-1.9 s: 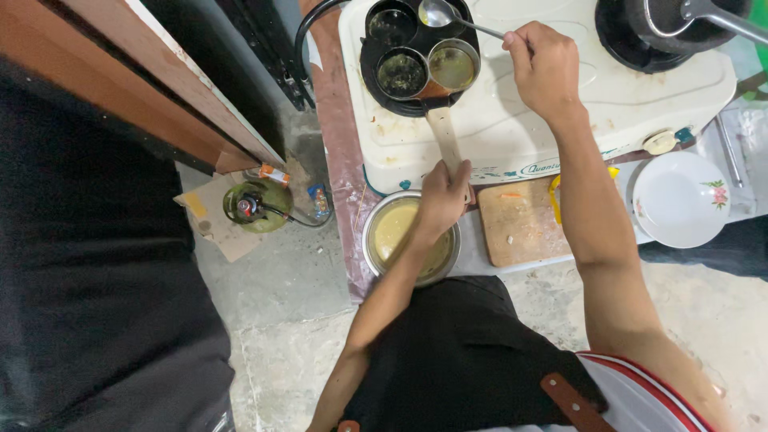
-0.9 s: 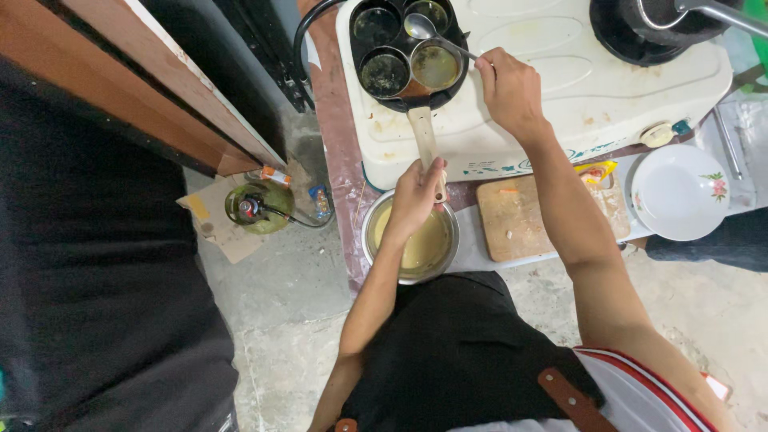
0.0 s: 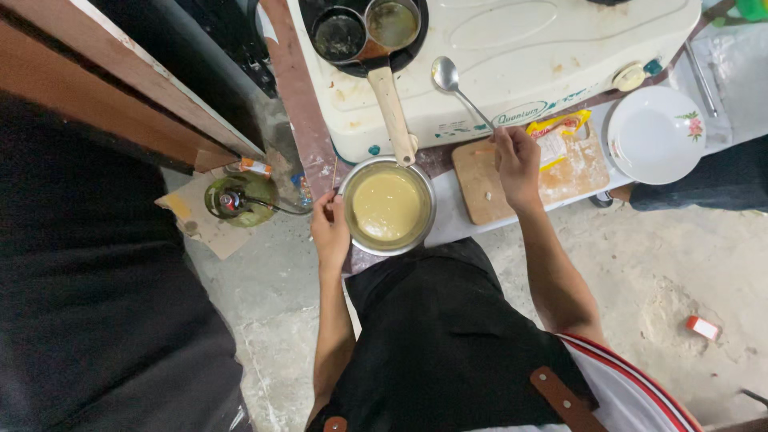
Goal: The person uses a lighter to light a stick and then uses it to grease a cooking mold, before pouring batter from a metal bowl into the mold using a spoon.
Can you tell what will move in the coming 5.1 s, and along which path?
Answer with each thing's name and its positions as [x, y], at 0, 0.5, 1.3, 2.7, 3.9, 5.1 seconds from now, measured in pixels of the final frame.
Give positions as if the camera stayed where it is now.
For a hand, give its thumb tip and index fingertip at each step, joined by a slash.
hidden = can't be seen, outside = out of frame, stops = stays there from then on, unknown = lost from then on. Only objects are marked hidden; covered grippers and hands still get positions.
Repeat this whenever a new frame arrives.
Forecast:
metal spoon: [468, 102] [443, 215] [400, 160] [416, 154] [374, 99] hidden
metal bowl of batter: [386, 206] [387, 226] [350, 202] [353, 152] [298, 118] [295, 63]
left hand: [338, 200]/[334, 195] [344, 220]/[351, 236] [263, 201]/[297, 214] [268, 146]/[290, 178] [222, 136]/[252, 157] [228, 64]/[252, 88]
right hand: [500, 130]/[491, 143] [474, 215]/[476, 215] [448, 167]/[460, 166] [431, 147]/[465, 141] [406, 86]/[439, 94] outside

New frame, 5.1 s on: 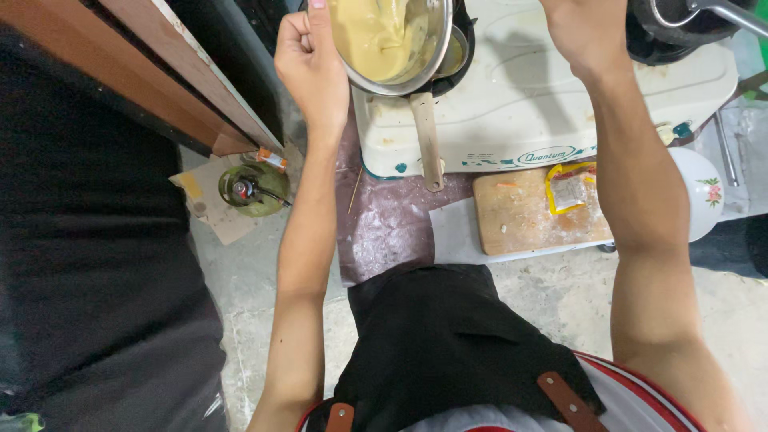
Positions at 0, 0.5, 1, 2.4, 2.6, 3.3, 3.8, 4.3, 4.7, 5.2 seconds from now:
metal spoon: hidden hidden [452, 12] [479, 33] [482, 31] [485, 25] [489, 20] [491, 14] [486, 23] [496, 11]
metal bowl of batter: [378, 18] [376, 22] [308, 29] [319, 75] [324, 74] stops
left hand: [314, 7]/[327, 38] [308, 13]/[322, 41] [240, 37]/[261, 63] [249, 103]/[274, 125] [251, 102]/[277, 123] [249, 99]/[277, 121] [254, 103]/[283, 121] stops

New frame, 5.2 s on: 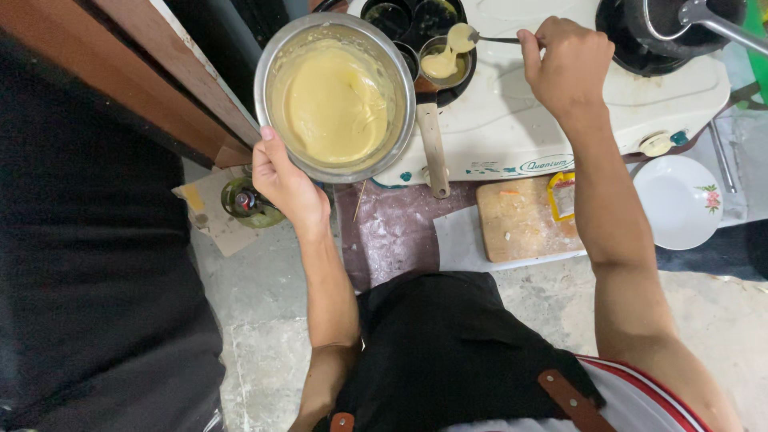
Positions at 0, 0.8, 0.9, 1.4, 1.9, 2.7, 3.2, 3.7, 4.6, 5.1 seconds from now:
metal spoon: [494, 40] [491, 42] [489, 38] [484, 37] [504, 31] [428, 102] [421, 105] [423, 89] [449, 38] [456, 24]
metal bowl of batter: [335, 97] [338, 98] [338, 100] [336, 97] [344, 96] [353, 88] [360, 84] [352, 80] [367, 72] [366, 73]
left hand: [264, 133]/[291, 148] [267, 136]/[295, 151] [267, 135]/[294, 152] [268, 135]/[294, 150] [275, 131]/[300, 147] [296, 123]/[315, 144] [305, 120]/[321, 138] [297, 116]/[316, 134] [310, 103]/[327, 122] [311, 104]/[327, 122]
right hand: [526, 41]/[539, 53] [524, 40]/[537, 50] [528, 39]/[540, 48] [520, 45]/[534, 54] [542, 39]/[552, 53] [453, 92]/[472, 97] [458, 93]/[473, 106] [468, 80]/[482, 106] [508, 32]/[519, 69] [517, 22]/[528, 60]

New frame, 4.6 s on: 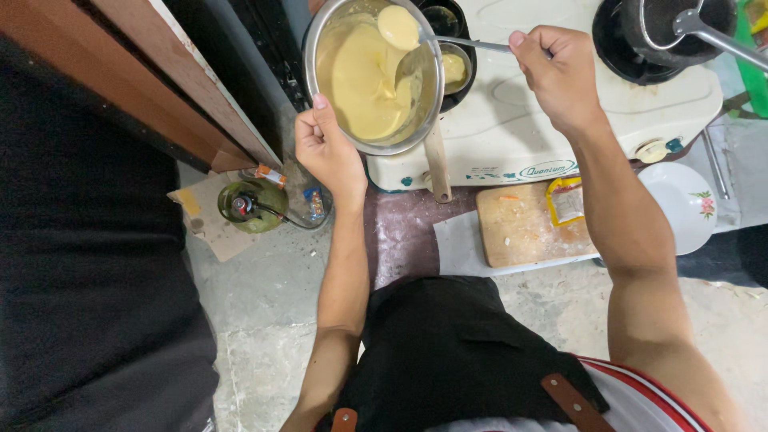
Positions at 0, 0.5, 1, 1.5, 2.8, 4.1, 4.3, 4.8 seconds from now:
metal spoon: [456, 41] [463, 28] [552, 6] [493, 54] [485, 54] [485, 46] [483, 48] [490, 38]
metal bowl of batter: [374, 73] [373, 74] [356, 75] [320, 85] [330, 96] [335, 98] stops
left hand: [318, 103]/[333, 121] [319, 104]/[334, 122] [302, 108]/[320, 125] [264, 128]/[290, 146] [267, 144]/[294, 158] stops
right hand: [514, 36]/[524, 72] [524, 26]/[533, 64] [576, 2]/[588, 38] [537, 50]/[552, 65] [526, 52]/[540, 62] [528, 38]/[541, 46] [524, 42]/[537, 49] [534, 36]/[546, 43]

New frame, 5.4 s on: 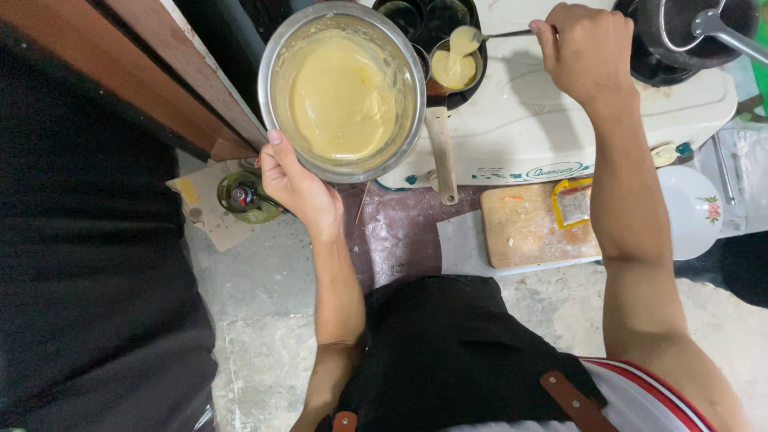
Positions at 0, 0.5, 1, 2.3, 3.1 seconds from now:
metal spoon: [499, 35] [501, 27] [504, 43] [498, 67] [504, 73]
right hand: [542, 33]/[556, 44] [548, 35]/[563, 43] [543, 41]/[560, 52] [538, 64]/[550, 83] [552, 67]/[560, 84]

